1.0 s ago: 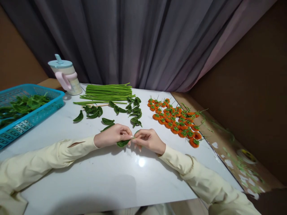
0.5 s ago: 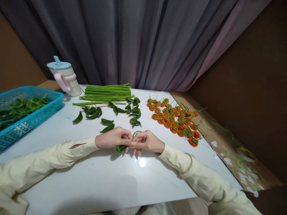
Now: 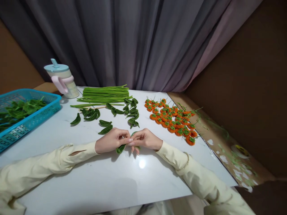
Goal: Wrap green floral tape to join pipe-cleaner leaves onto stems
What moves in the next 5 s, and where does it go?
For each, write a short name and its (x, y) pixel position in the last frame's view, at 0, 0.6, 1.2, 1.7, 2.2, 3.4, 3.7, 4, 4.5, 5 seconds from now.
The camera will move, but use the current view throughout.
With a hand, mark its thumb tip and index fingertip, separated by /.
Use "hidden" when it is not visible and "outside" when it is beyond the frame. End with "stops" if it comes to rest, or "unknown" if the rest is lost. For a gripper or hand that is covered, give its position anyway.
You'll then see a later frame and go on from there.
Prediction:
dark green pipe-cleaner leaf: (121, 149) (121, 148) (120, 149) (120, 150) (119, 153) hidden hidden (118, 138) (122, 134) (124, 133)
green floral tape strip: (134, 134) (138, 131) (138, 131) (137, 131) (137, 131) (141, 143) (141, 142) (135, 137) (139, 139) (140, 141)
left hand: (133, 140)/(127, 144) (130, 135)/(128, 140) (129, 137)/(128, 142) (130, 139)/(129, 143) (130, 142)/(128, 147) (129, 138)/(128, 141) (129, 137)/(128, 139) (126, 132)/(125, 134) (130, 124)/(128, 131) (134, 122)/(136, 125)
right hand: (131, 145)/(130, 145) (130, 140)/(130, 145) (131, 143)/(130, 147) (132, 143)/(133, 148) (131, 147)/(134, 153) (132, 140)/(134, 142) (131, 139)/(135, 141) (135, 139)/(135, 141) (134, 131)/(127, 131) (130, 134)/(127, 136)

